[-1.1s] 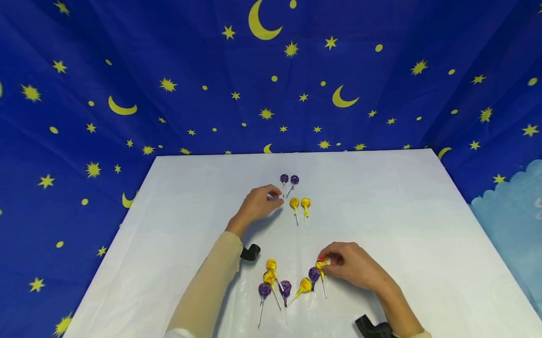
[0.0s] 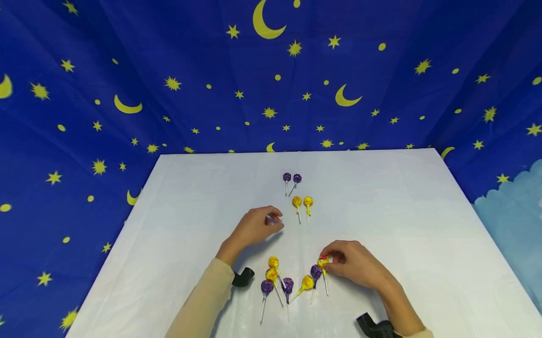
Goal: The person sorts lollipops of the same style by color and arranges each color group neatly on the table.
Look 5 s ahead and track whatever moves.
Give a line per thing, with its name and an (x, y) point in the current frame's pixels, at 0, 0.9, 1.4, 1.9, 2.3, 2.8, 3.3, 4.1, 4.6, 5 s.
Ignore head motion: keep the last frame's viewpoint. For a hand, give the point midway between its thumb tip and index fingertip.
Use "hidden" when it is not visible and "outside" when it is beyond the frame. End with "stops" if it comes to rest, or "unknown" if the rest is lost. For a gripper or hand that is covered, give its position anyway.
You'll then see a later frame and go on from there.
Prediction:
yellow lollipop with red marking: (323, 262) (323, 261) (323, 261) (323, 261) (322, 261) (323, 255) (325, 233) (321, 210) (318, 204) (317, 202)
left hand: (281, 222) (276, 243) (276, 252) (275, 260) stops
right hand: (320, 265) (320, 264) (320, 263) (320, 263) (320, 263) (321, 257) (323, 235) (320, 210) (316, 203) (315, 200)

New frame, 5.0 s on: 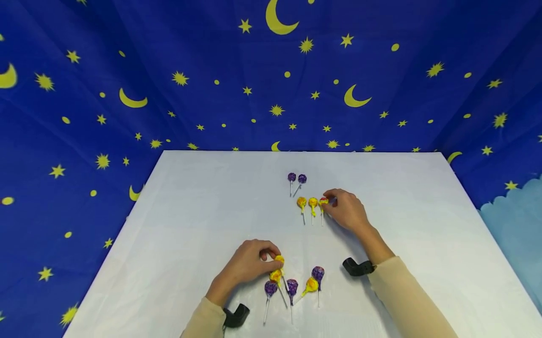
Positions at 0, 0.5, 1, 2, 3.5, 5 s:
yellow lollipop: (279, 260) (280, 259) (279, 259) (278, 260) (282, 242) (293, 203)
left hand: (279, 261) (279, 261) (279, 261) (279, 262) (283, 243) (291, 202)
right hand: (321, 201) (325, 200) (323, 213) (315, 268) (315, 275) (316, 275)

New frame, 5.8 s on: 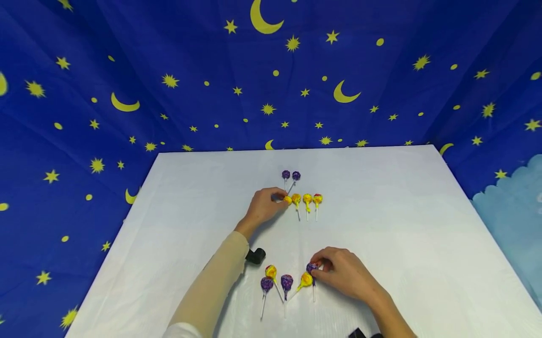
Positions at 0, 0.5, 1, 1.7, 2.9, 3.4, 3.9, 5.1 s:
left hand: (286, 200) (284, 198) (281, 195) (278, 213) (276, 240) (274, 256) (274, 261) (272, 270)

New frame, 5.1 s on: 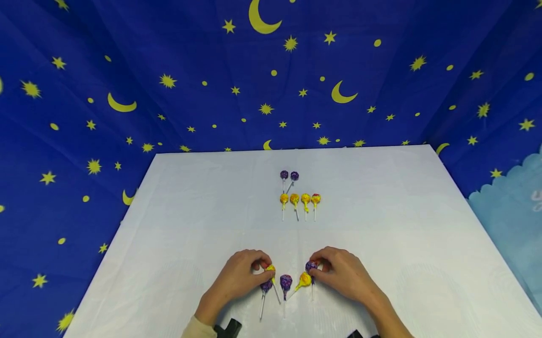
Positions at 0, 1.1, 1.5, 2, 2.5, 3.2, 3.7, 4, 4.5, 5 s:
purple lollipop: (311, 268) (314, 240) (311, 236) (313, 231) (312, 217) (310, 198) (308, 187) (307, 180) (306, 174) (304, 174)
right hand: (307, 268) (314, 242) (311, 237) (311, 232) (311, 218) (309, 199) (307, 188) (306, 181) (304, 174) (303, 173)

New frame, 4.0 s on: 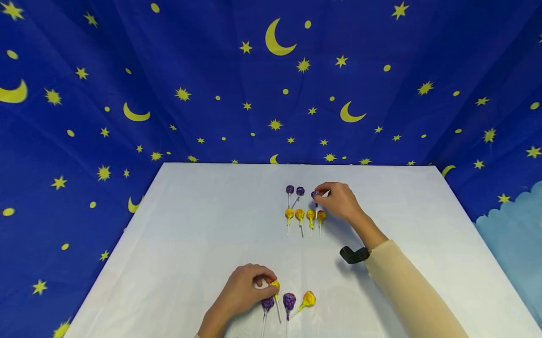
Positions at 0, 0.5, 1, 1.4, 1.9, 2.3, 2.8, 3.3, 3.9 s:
right hand: (313, 195) (311, 189) (310, 187) (308, 190) (308, 189) (310, 184) (306, 192) (302, 210) (301, 236)

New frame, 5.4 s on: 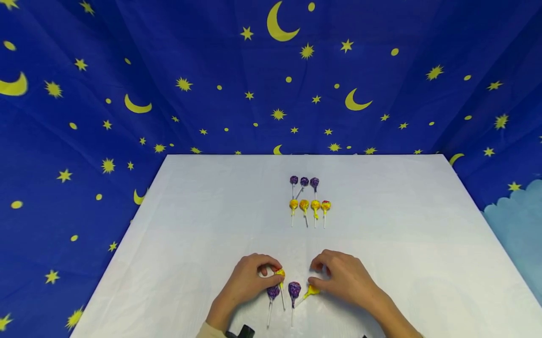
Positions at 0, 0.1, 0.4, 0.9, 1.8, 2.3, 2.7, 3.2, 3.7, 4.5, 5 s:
yellow lollipop: (279, 274) (279, 274) (280, 274) (279, 274) (281, 269) (281, 247) (281, 236) (281, 219) (282, 207) (284, 203) (285, 203)
left hand: (281, 275) (281, 275) (281, 274) (281, 274) (282, 268) (281, 247) (282, 236) (281, 218) (282, 205) (284, 201) (284, 201)
right hand: (309, 276) (310, 279) (308, 286) stops

